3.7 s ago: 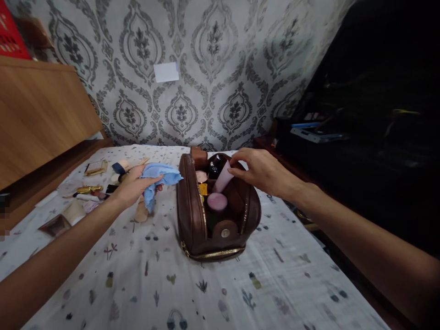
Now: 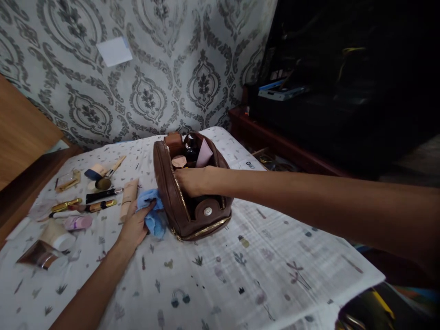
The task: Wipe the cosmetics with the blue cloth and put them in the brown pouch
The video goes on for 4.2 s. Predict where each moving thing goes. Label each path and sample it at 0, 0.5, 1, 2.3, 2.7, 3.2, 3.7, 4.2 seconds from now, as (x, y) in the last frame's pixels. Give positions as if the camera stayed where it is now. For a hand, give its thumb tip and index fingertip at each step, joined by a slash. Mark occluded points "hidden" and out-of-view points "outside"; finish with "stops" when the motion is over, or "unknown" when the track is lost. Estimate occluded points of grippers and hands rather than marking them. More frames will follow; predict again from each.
pale pink tube: (204, 153) (204, 153) (204, 153) (204, 153) (204, 153) (194, 157) (197, 156) (201, 154)

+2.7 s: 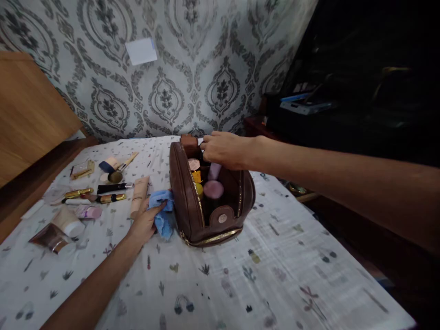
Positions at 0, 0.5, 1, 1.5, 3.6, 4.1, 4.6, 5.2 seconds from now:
pale pink tube: (214, 171) (215, 163) stops
right hand: (213, 159)/(213, 163) (219, 156)/(217, 146) (221, 148)/(218, 148) (226, 147)/(215, 141) unknown

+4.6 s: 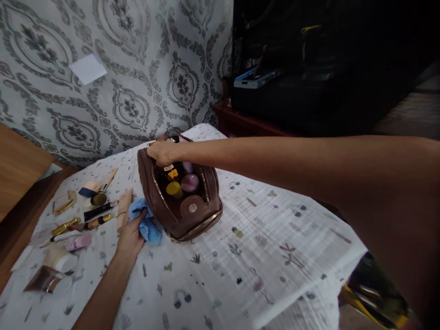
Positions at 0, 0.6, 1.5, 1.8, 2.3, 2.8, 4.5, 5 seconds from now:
blue cloth: (146, 221) (145, 219) (145, 220) (145, 220) (141, 223) (103, 211) (117, 198) (126, 220)
thin beige makeup brush: (110, 179) (110, 179) (110, 179) (110, 179) (110, 179) (110, 179) hidden (120, 197)
left hand: (149, 208)/(143, 202) (147, 208)/(143, 202) (147, 207)/(143, 202) (148, 208)/(143, 203) (144, 214)/(142, 209) (99, 223)/(104, 204) (112, 206)/(113, 197) (126, 229)/(122, 217)

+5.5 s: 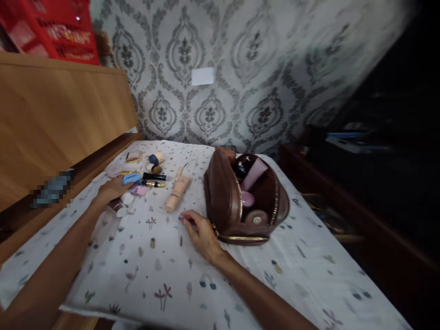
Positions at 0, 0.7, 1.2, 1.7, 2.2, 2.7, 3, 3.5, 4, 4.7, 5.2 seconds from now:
blue cloth: (132, 179) (189, 186) (192, 207) (167, 192) (178, 208) (183, 213) (167, 202) (164, 203) (157, 199) stops
cream tube with white cap: (126, 196) (177, 218) (182, 203) (174, 216) (185, 218) (186, 221) (184, 213) (181, 216) (176, 212) (176, 209) (175, 213)
left hand: (135, 180)/(129, 180) (183, 189)/(187, 184) (194, 231)/(198, 207) (157, 188)/(159, 196) (174, 211)/(176, 206) (176, 214)/(177, 214) (165, 197)/(164, 204) (165, 198)/(169, 195) (158, 192)/(163, 190) stops

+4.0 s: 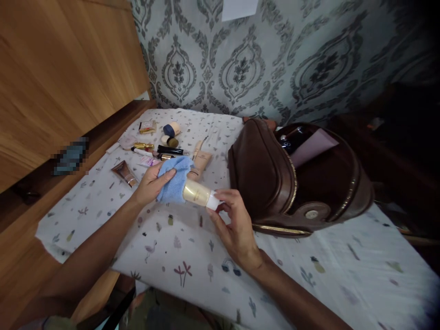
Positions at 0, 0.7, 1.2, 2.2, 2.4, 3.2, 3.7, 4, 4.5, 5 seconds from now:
blue cloth: (174, 178) (173, 176) (174, 177) (175, 179) (176, 176) (188, 187) (222, 231) (267, 251) (323, 213) (342, 223)
cream tube with white cap: (197, 193) (197, 191) (196, 195) (197, 197) (199, 195) (204, 199) (267, 220) (321, 229) outside (424, 264)
left hand: (176, 169)/(181, 167) (174, 168)/(179, 166) (176, 169)/(181, 166) (179, 171)/(182, 170) (176, 169)/(178, 167) (194, 201)/(189, 179) (234, 229)/(241, 209) (297, 232)/(290, 229) (318, 213)/(344, 202) (362, 211)/(347, 191)
right hand: (210, 206)/(213, 198) (210, 201)/(211, 188) (205, 204)/(209, 195) (208, 198)/(208, 209) (210, 197)/(211, 207) (210, 209)/(213, 201) (237, 257)/(248, 204) (315, 270)/(292, 219) unknown

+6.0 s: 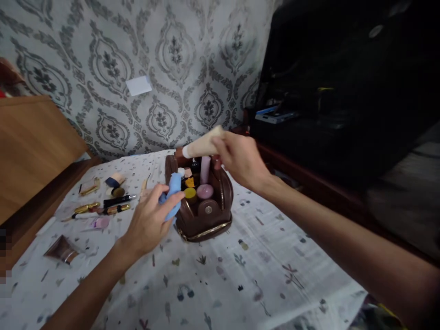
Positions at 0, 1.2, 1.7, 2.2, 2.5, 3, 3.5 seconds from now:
blue cloth: (173, 194) (174, 195) (175, 195) (167, 179) (149, 176) (174, 200) (176, 199)
cream tube with white cap: (203, 144) (179, 160) (181, 153) (162, 148) (139, 141) (198, 133) (182, 153)
left hand: (167, 205)/(184, 194) (173, 206)/(186, 192) (171, 206)/(187, 192) (183, 158)/(167, 141) (152, 148)/(151, 147) (187, 186)/(185, 185) (185, 190)/(186, 186)
right hand: (208, 136)/(210, 154) (169, 159)/(173, 157) (181, 153)/(178, 157) (162, 133)/(164, 139) (158, 149)/(164, 142) (202, 136)/(205, 125) (184, 157)/(182, 146)

